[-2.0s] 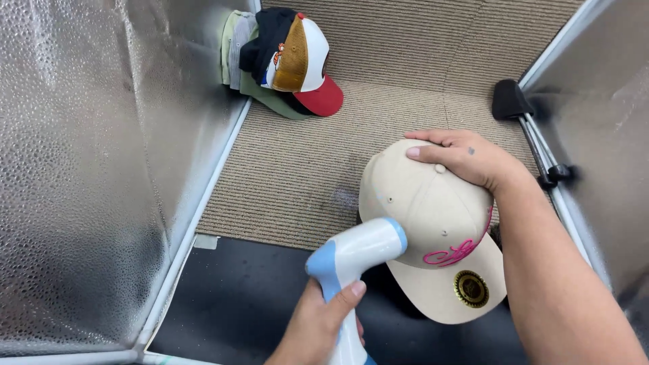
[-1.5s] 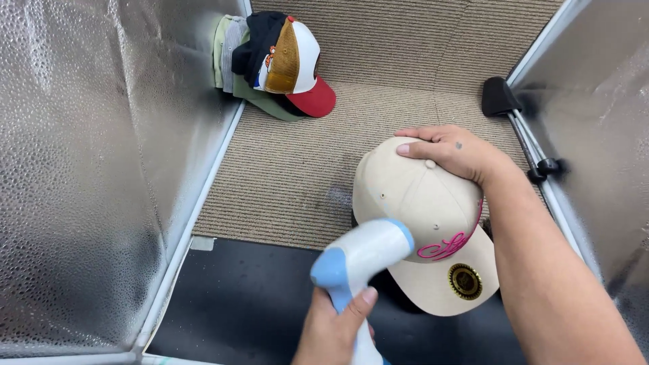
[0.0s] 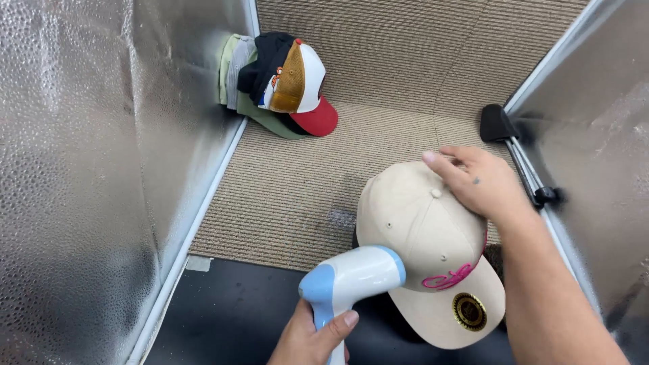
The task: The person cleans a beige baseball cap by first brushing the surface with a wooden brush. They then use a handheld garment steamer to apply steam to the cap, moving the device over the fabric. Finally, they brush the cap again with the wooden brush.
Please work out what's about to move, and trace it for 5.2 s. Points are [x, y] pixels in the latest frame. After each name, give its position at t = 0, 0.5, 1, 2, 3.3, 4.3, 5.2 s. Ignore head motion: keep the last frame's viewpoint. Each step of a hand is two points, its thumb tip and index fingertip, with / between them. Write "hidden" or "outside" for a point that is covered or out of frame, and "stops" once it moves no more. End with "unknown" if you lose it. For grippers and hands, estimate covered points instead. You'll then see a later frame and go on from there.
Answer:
beige baseball cap with pink lettering: [428, 248] [419, 233] [409, 241] [412, 245] [413, 243] [418, 252] [423, 244]
white and blue handheld garment steamer: [343, 290] [330, 309] [347, 311] [343, 311] [346, 312] [302, 255] [288, 250]
left hand: [353, 311]/[332, 283] [341, 335]/[326, 309] [363, 332]/[348, 308] [352, 307]/[345, 307] [363, 324]/[355, 320] [316, 258]/[296, 220] [289, 204]/[293, 204]
right hand: [427, 156]/[440, 153] [406, 182]/[389, 159] [380, 179]/[379, 176] [381, 181]/[381, 186] [380, 181]/[375, 184] [380, 175]/[371, 177] [497, 199]/[496, 187]

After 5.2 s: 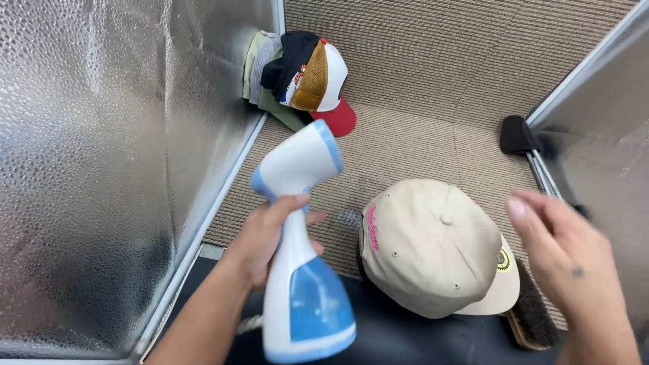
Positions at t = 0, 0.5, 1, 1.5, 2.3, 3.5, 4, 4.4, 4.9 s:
beige baseball cap with pink lettering: [436, 248] [440, 248] [451, 250] [445, 250] [441, 249] [442, 252] [451, 257] [458, 262] [451, 265]
white and blue handheld garment steamer: [301, 243] [349, 250] [319, 275] [343, 283] [358, 311] [345, 293] [364, 230] [340, 219] [349, 239]
left hand: [306, 198]/[308, 200] [352, 207]/[375, 230] [336, 281]/[306, 246] [356, 275]/[348, 271] [371, 334]/[357, 308] [359, 310]/[347, 304] [358, 254]/[339, 218] [386, 240]/[390, 213] [435, 239]/[443, 225]
right hand: [516, 207]/[515, 196] [503, 223]/[501, 208] [440, 184]/[442, 173] [419, 187]/[422, 213] [419, 186]/[417, 202] [424, 186]/[414, 188] [439, 178]/[428, 190] [439, 182]/[430, 203] [437, 187]/[447, 211]

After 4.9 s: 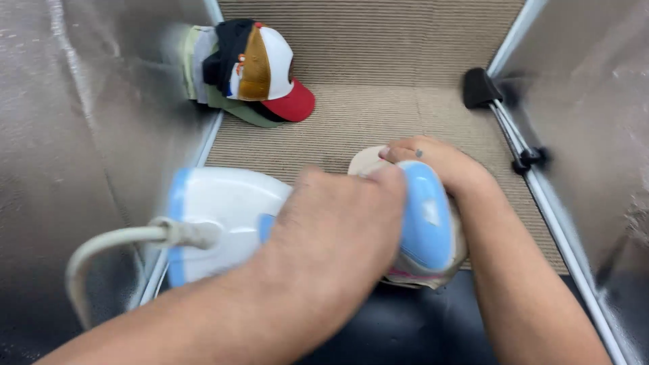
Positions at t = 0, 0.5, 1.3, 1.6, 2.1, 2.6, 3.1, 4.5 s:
beige baseball cap with pink lettering: [411, 228] [403, 215] stops
white and blue handheld garment steamer: [284, 221] [319, 280] [293, 257] [271, 244] [276, 209] [267, 210] [338, 147] [200, 147]
left hand: [370, 206]/[378, 191] [318, 309]/[286, 289] [314, 262]/[313, 258] [306, 219]/[301, 228] [310, 191]/[300, 193] [304, 194]/[301, 191] [352, 171]/[329, 128] [221, 148]/[172, 143]
right hand: [385, 153]/[400, 175] [382, 147]/[384, 173] [378, 149]/[376, 170] [374, 148]/[378, 175] [378, 147]/[374, 155] [381, 138]/[370, 141] [409, 104]/[395, 107] [480, 181]/[485, 185]

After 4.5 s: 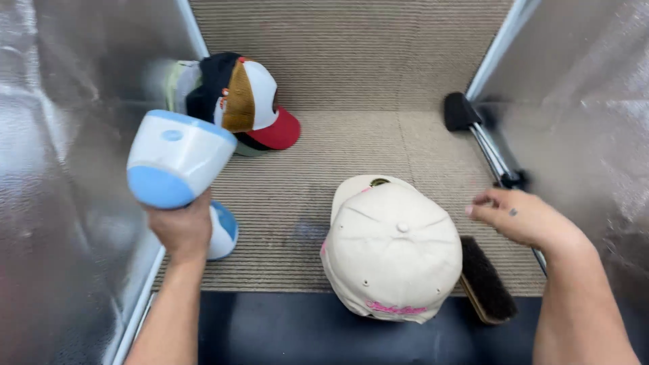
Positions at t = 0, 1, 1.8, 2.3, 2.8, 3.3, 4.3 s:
beige baseball cap with pink lettering: [391, 248] [393, 246] [392, 230] [388, 254] [365, 240] [376, 236] [357, 260]
white and blue handheld garment steamer: [186, 188] [173, 189] stops
wooden brush with dark bristles: [485, 281] [512, 185] [325, 305] [399, 165] [436, 243] [440, 202] [404, 206]
left hand: [208, 185]/[157, 182] [379, 314]/[362, 316] [364, 303]/[357, 307] [389, 348]/[336, 297] [311, 168]/[320, 179] [336, 205]/[312, 174] [325, 208]/[313, 182]
right hand: [466, 211]/[472, 213] [514, 182]/[501, 169] [386, 212]/[384, 187] [408, 145]/[394, 154] [455, 226]/[440, 227] [446, 186]/[445, 178] [409, 209]/[404, 184]

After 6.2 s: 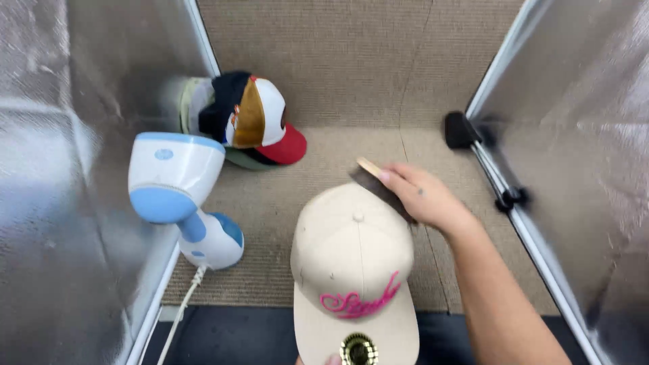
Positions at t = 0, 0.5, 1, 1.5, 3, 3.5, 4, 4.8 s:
beige baseball cap with pink lettering: hidden hidden [353, 272] [354, 283] [355, 268] [351, 274] [355, 265] [353, 299]
wooden brush with dark bristles: [382, 189] [430, 239] [432, 257] [350, 216] [302, 212] [273, 252] [400, 264] [308, 283]
right hand: [375, 206]/[370, 202] [442, 229]/[434, 216] [428, 287]/[447, 234] [365, 295]/[371, 262] [357, 295]/[386, 258] [387, 219]/[389, 216] [396, 195]/[384, 187] [375, 281]/[367, 229]

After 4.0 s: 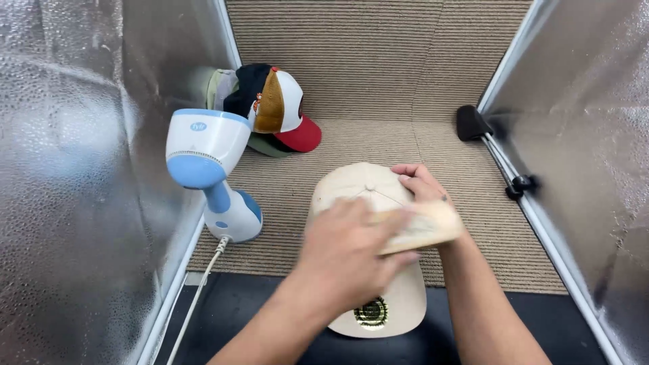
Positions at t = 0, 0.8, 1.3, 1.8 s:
beige baseball cap with pink lettering: [367, 243] [367, 257] [363, 227] [364, 243]
wooden brush with dark bristles: [411, 228] [326, 241] [329, 268] [382, 202]
left hand: [392, 238]/[391, 219] [322, 264]/[303, 228] [336, 298]/[323, 278] [339, 292]/[335, 277]
right hand: [407, 177]/[396, 170] [387, 241]/[381, 195] [337, 274]/[337, 249] [394, 223]/[399, 199]

